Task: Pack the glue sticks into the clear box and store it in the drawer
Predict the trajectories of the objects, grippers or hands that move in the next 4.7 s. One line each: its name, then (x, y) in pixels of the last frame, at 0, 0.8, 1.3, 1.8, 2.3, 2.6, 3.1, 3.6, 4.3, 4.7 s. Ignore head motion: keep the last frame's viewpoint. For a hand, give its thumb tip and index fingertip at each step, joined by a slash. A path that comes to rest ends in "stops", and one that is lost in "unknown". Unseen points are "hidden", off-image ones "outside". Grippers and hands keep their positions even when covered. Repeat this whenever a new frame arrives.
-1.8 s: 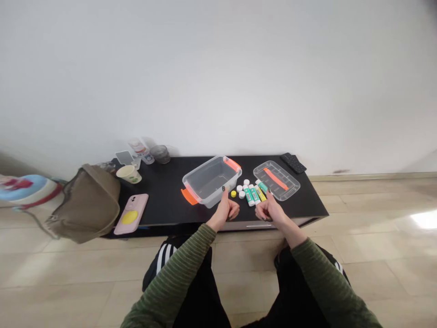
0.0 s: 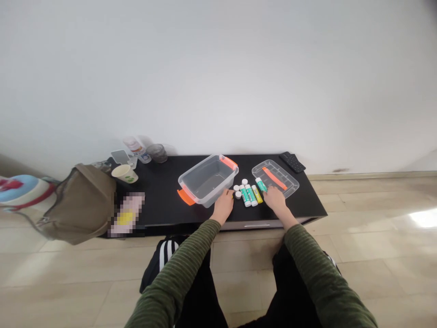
green glue stick: (262, 185) (257, 191) (255, 194) (255, 193) (262, 186) (262, 186) (258, 186) stops
yellow glue stick: (257, 194) (257, 194) (257, 194) (257, 194) (257, 194) (257, 194) (256, 192) (256, 190) (246, 197) (246, 198)
white glue stick cap: (238, 194) (237, 184) (242, 188) (244, 188) (254, 181) stops
left hand: (232, 200)/(234, 194) (239, 185)/(237, 185) (239, 186)/(240, 184) (242, 187)/(243, 185) (234, 188)/(238, 182) (230, 199)/(234, 197) (229, 200)/(232, 197) (238, 196)/(237, 195) (235, 191)/(237, 191) (239, 193)/(239, 191)
right hand: (265, 192)/(268, 192) (259, 199)/(259, 195) (260, 200)/(256, 194) (258, 201)/(254, 194) (266, 192)/(265, 190) (266, 194)/(269, 193) (259, 194)/(260, 194) (259, 194)/(261, 195) (249, 202)/(246, 195) (250, 201)/(245, 195)

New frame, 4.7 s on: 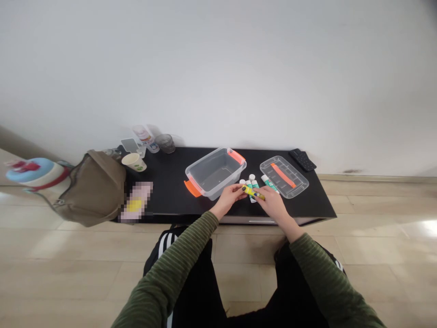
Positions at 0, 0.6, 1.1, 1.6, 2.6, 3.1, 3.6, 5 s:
yellow glue stick: (254, 193) (264, 185) (265, 188) stops
yellow glue stick cap: (247, 190) (260, 180) (263, 183) stops
white glue stick cap: (242, 182) (243, 183) (242, 186) (240, 189) (239, 186) (243, 188) (247, 187) (257, 182)
left hand: (247, 188)/(247, 186) (242, 187)/(247, 178) (240, 192)/(243, 188) (239, 193)/(241, 189) (238, 184)/(241, 184) (242, 184)/(244, 183) (247, 186)/(249, 183) (248, 182)/(252, 179)
right hand: (257, 196)/(252, 190) (266, 189)/(266, 187) (268, 192)/(270, 190) (258, 194)/(261, 193) (256, 200)/(255, 194) (258, 197)/(255, 189) (254, 204)/(252, 199) (251, 200)/(253, 198)

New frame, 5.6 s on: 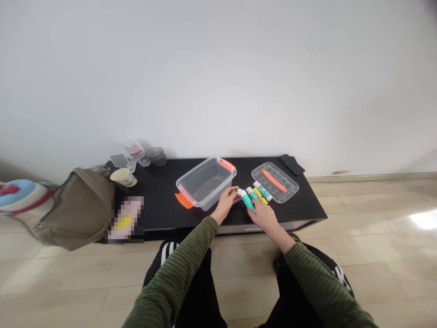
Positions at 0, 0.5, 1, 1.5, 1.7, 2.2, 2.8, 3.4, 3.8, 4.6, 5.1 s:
clear plastic box with orange latches: (206, 183) (206, 183) (206, 183) (209, 186) (214, 190) (224, 201) stops
green glue stick: (253, 195) (253, 195) (253, 195) (253, 195) (253, 195) (253, 195) (255, 197) (256, 198) (257, 198) (220, 210) (219, 216)
green glue stick: (248, 200) (247, 199) (244, 203) (243, 199) (227, 202) (208, 221) (211, 225) stops
white glue stick cap: (249, 190) (249, 190) (249, 190) hidden hidden hidden hidden hidden hidden (214, 208) (211, 209)
white glue stick cap: (240, 190) (240, 192) (237, 193) (239, 186) (221, 189) (214, 201) (205, 216) stops
left hand: (238, 189)/(239, 188) (238, 189)/(239, 186) (236, 197)/(238, 189) (188, 191)/(183, 177) (195, 200)/(190, 184) (203, 208)/(200, 191) (202, 206)/(202, 190) stops
right hand: (249, 209)/(251, 205) (252, 206)/(251, 200) (246, 208)/(244, 209) (248, 203)/(247, 201) (235, 207)/(233, 201) (217, 225)/(218, 218) (242, 193)/(237, 188) (254, 201)/(256, 199) (257, 200)/(258, 200) (226, 212)/(227, 206) (230, 190)/(226, 188)

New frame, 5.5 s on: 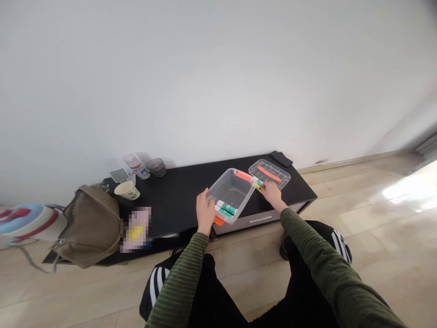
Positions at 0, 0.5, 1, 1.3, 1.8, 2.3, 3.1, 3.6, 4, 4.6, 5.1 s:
clear plastic box with orange latches: (231, 196) (232, 195) (232, 195) (232, 195) (233, 196) (233, 196) (233, 195) (234, 195) (234, 196) (237, 194) (240, 190)
green glue stick: (260, 182) (260, 182) (260, 182) (260, 182) (260, 182) (262, 185) (253, 172) (229, 196) (235, 194) (244, 192) (244, 192)
yellow glue stick: (259, 187) (262, 177) (228, 193) (230, 203) (230, 203) (235, 190) stops
yellow glue stick cap: hidden (259, 170) (222, 190) (225, 202) (225, 199) (235, 187) stops
white glue stick cap: (255, 179) (255, 179) (255, 179) hidden hidden hidden (245, 164) (221, 195) (228, 191) (240, 184) (240, 184)
left hand: (211, 202)/(209, 189) (211, 202)/(209, 188) (211, 202)/(209, 188) (212, 202)/(210, 188) (212, 202)/(210, 188) (212, 201)/(211, 187) (212, 201)/(211, 187) (212, 201)/(211, 187) (212, 201)/(211, 187) (215, 196)/(216, 183) (217, 185)/(215, 180)
right hand: (263, 188)/(262, 188) (264, 183)/(264, 182) (234, 195)/(236, 194) (238, 205)/(237, 198) (237, 200)/(234, 200) (265, 186)/(263, 181) (259, 181)/(257, 173) (234, 197)/(236, 195) unknown

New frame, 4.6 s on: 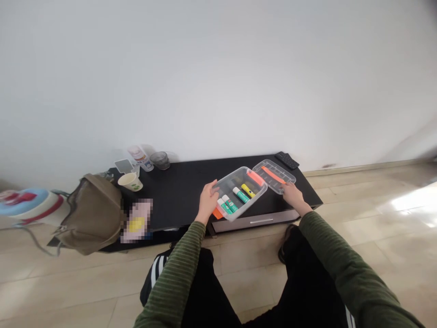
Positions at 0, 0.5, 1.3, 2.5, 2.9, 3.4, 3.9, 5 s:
clear plastic box with orange latches: (238, 193) (243, 190) (248, 193) stops
clear lid with orange handle: (274, 176) (274, 172) (265, 174) (248, 185) stops
left hand: (216, 194)/(218, 181) (219, 183)/(217, 177) (225, 176)/(225, 179) (229, 183)/(225, 183) (229, 188)/(228, 188) (229, 188)/(227, 186) stops
right hand: (285, 192)/(278, 188) (285, 188)/(283, 187) (286, 168)/(287, 173) (264, 172)/(264, 174) (266, 184)/(264, 187) (267, 184)/(265, 179) (267, 185)/(264, 178) (261, 217)/(260, 219)

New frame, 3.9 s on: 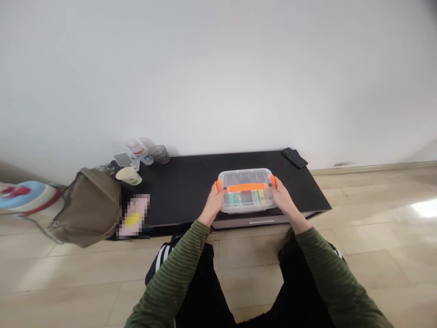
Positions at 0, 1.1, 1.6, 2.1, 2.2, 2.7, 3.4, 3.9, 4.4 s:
clear plastic box with orange latches: (247, 194) (249, 196) (247, 195) (250, 219) (250, 233) (245, 246) (244, 253) (241, 247) (241, 247)
clear lid with orange handle: (247, 187) (248, 187) (246, 185) (250, 214) (250, 228) (245, 242) (243, 249) (240, 244) (240, 244)
pale cabinet drawer with handle: (262, 220) (263, 220) (267, 238) (274, 265) (276, 276) (276, 276) (276, 276) (273, 269) (266, 232)
left hand: (226, 188)/(224, 182) (227, 188)/(226, 182) (226, 190)/(225, 184) (223, 215)/(217, 204) (222, 226)/(215, 213) (223, 243)/(218, 233) (227, 255)/(230, 244) (242, 271)/(245, 282) (241, 247)/(242, 235)
right hand: (269, 186)/(267, 179) (262, 218)/(261, 219) unknown

